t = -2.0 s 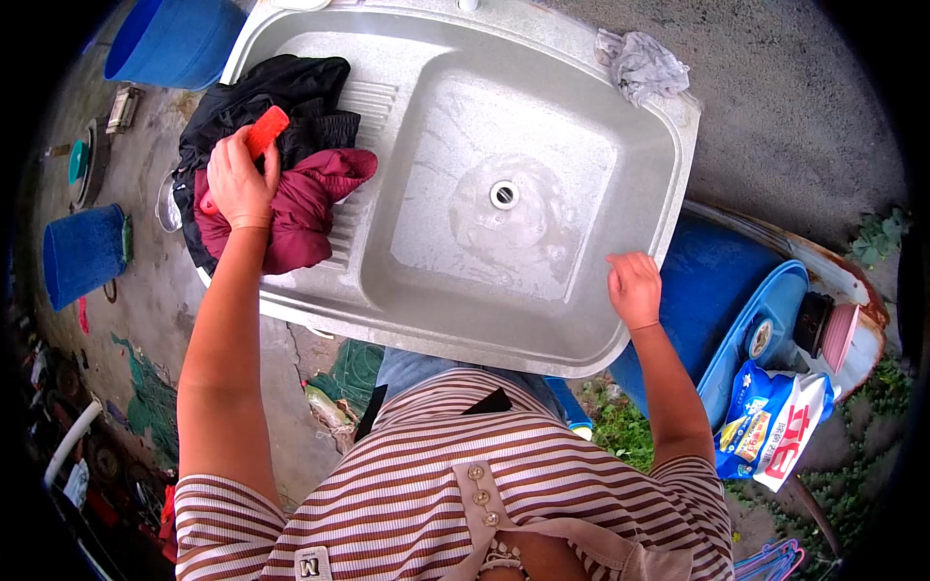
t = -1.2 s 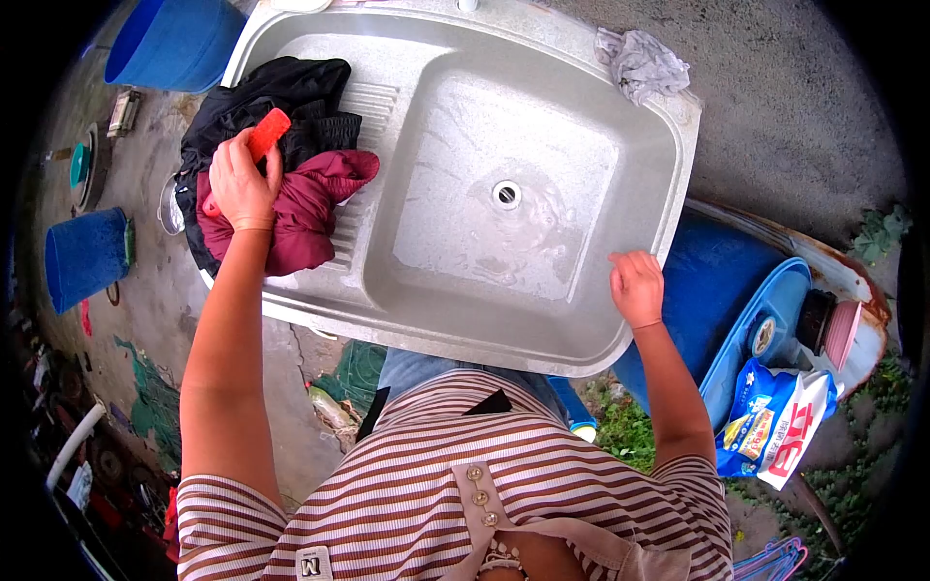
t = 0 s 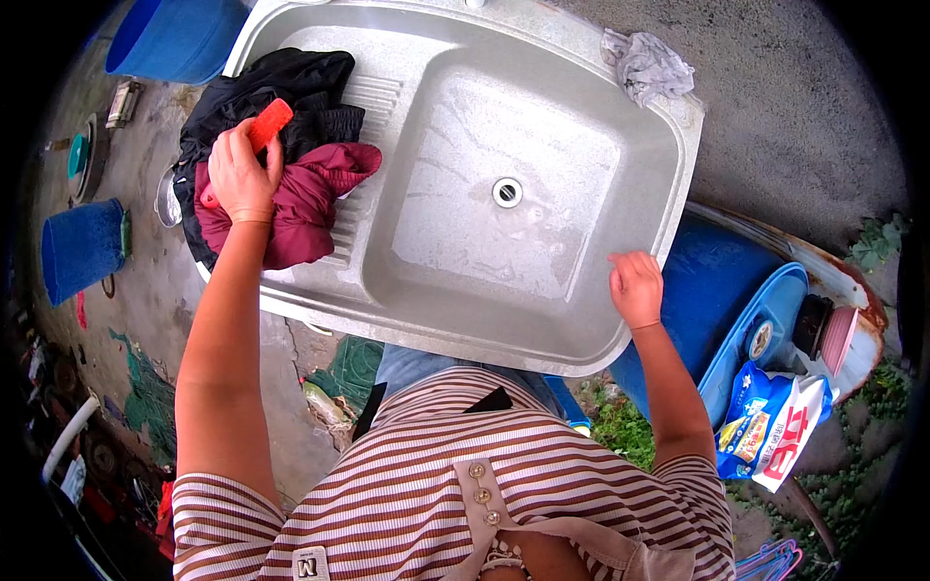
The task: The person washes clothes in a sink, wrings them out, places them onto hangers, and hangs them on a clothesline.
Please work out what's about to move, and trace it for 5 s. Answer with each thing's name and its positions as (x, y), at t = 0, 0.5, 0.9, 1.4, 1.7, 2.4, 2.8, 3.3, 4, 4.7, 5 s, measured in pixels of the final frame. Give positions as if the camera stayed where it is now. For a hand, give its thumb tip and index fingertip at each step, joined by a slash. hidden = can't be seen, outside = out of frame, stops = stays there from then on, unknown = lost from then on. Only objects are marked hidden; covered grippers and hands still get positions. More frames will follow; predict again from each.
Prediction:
right hand: (619, 270)/(615, 261) (618, 269)/(615, 259) (585, 158)/(584, 150) outside outside outside outside outside stops

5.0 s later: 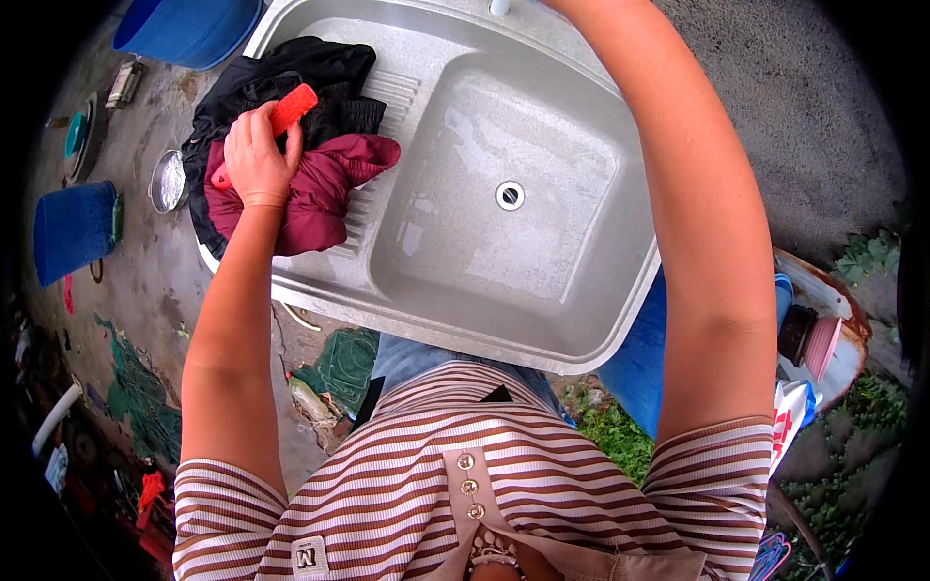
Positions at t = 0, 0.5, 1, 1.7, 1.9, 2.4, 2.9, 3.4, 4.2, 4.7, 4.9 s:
red scrub brush: (266, 131) (266, 131) (268, 127) (264, 129) (258, 133) (348, 220) (530, 165) (575, 35) stops
maroon garment: (308, 190) (308, 190) (308, 190) (308, 190) (308, 190) (308, 190) (308, 190) (308, 190) (422, 260) (506, 254) (512, 243)
left hand: (290, 119)/(276, 103) (290, 120)/(276, 103) (290, 120)/(276, 103) (291, 124)/(274, 103) (293, 124)/(275, 105) (364, 224)/(346, 191) (307, 252)/(300, 220) (270, 245)/(232, 207) (336, 297)/(333, 249) (348, 268)/(374, 245) (344, 277)/(364, 266)
right hand: outside outside (535, 176)/(546, 155) (483, 219)/(496, 201) (437, 257)/(443, 237) (331, 287)/(346, 234) (504, 171)/(498, 168) (539, 60)/(542, 55) (471, 317)/(496, 262) (562, 309)/(586, 289) (517, 312)/(527, 299)

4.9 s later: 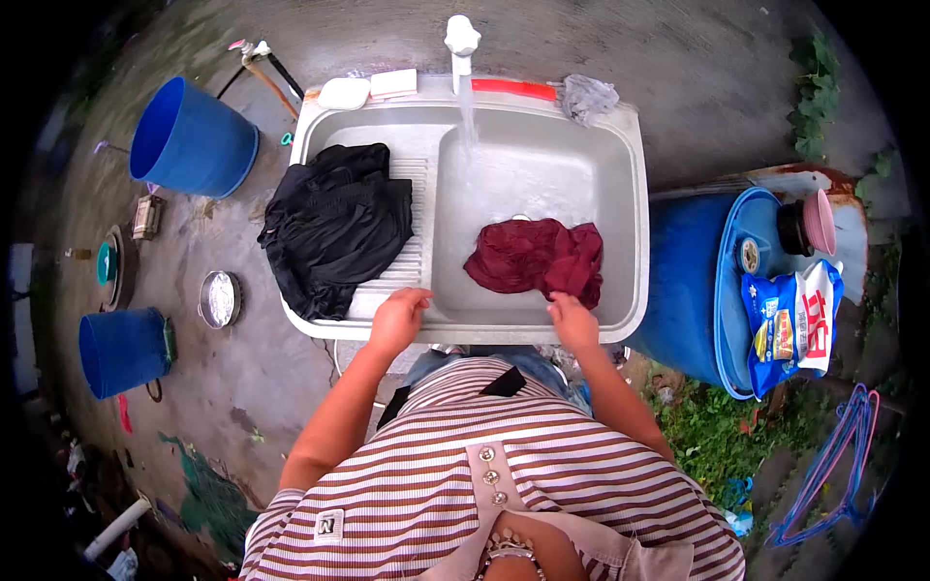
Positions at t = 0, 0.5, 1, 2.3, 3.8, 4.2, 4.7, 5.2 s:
maroon garment: (535, 259) (535, 259) (535, 259) (535, 259) (535, 259) (535, 259) (501, 237) (508, 213)
left hand: (415, 308)/(428, 296) (418, 308)/(422, 302) (418, 309)/(422, 304) (415, 308)/(418, 305) (414, 309)/(417, 306) (429, 300)/(436, 291) (485, 258)/(476, 224) (479, 225)/(476, 211)

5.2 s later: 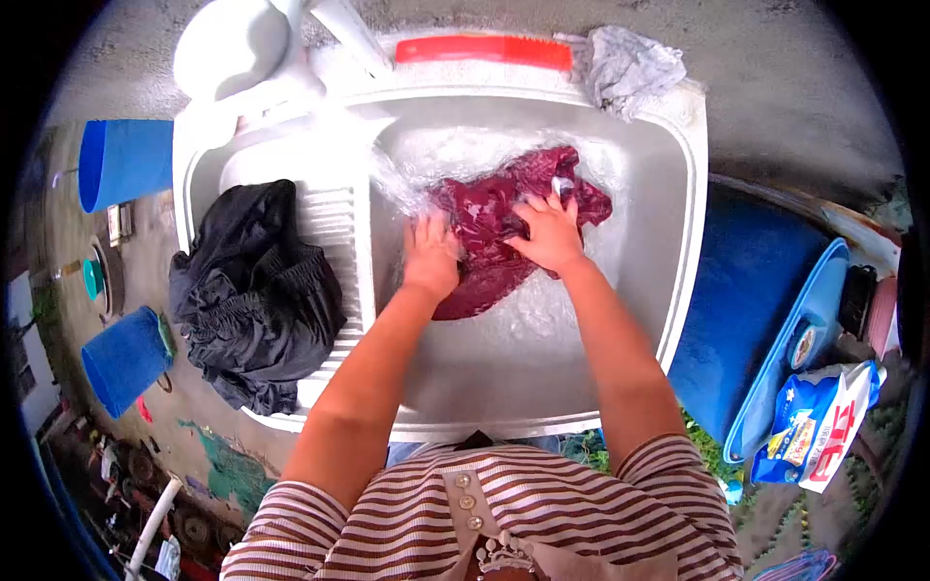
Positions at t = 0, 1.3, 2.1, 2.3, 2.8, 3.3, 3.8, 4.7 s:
maroon garment: (494, 225) (496, 256) (477, 253) (469, 277) (411, 328) outside (497, 312) (505, 408)
left hand: (450, 253)/(447, 228) (493, 294)/(484, 240) (495, 341)/(483, 290) (476, 328)/(474, 295) (401, 524)/(410, 501) unknown
right hand: (517, 232)/(520, 205) (499, 247)/(510, 208) (524, 288)/(529, 278) (464, 339)/(465, 322) (457, 294)/(467, 259) unknown

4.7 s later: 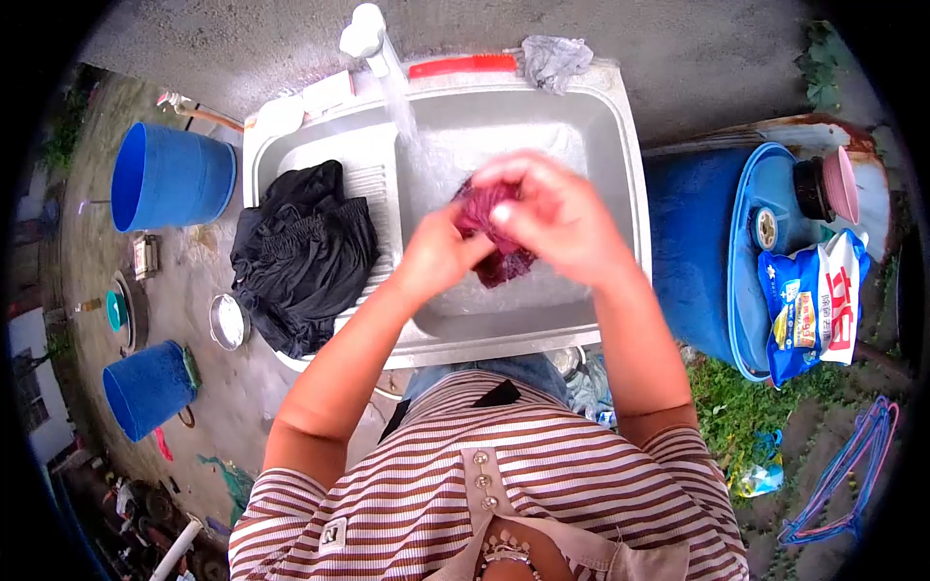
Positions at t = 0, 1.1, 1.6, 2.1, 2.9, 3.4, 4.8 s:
maroon garment: (494, 229) (497, 213) (499, 196) (499, 202) (478, 249) (544, 271) (509, 253)
left hand: (493, 237)/(489, 206) (421, 185)/(411, 167) (475, 226)/(459, 189) (460, 228)/(467, 208) (453, 225)/(509, 244) (483, 232)/(520, 248) (514, 237)/(542, 250)
right hand: (507, 213)/(496, 176) (548, 195)/(549, 171) (518, 201)/(523, 181) (498, 209)/(507, 172) (494, 314)/(480, 288) (596, 280)/(588, 249) (523, 205)/(514, 159)

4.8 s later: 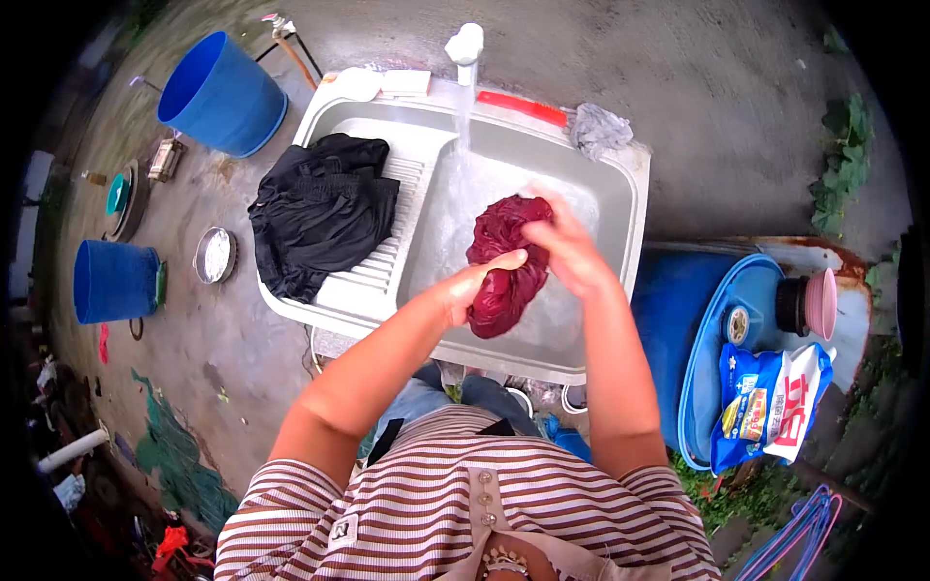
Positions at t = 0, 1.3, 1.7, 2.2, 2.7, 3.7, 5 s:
maroon garment: (509, 263) (500, 270) (550, 280) (529, 294) (471, 247) (381, 224) (341, 254)
left hand: (518, 249)/(535, 274) (523, 250)/(530, 267) (501, 222)/(586, 249) (561, 280)/(544, 251) (472, 223)/(493, 223) (401, 257)/(399, 243) (332, 257)/(349, 249)
right hand: (536, 224)/(539, 190) (511, 220)/(502, 189) (613, 199)/(570, 175) (509, 216)/(497, 209) (519, 237)/(543, 182) (458, 214)/(451, 219) (581, 227)/(621, 192)

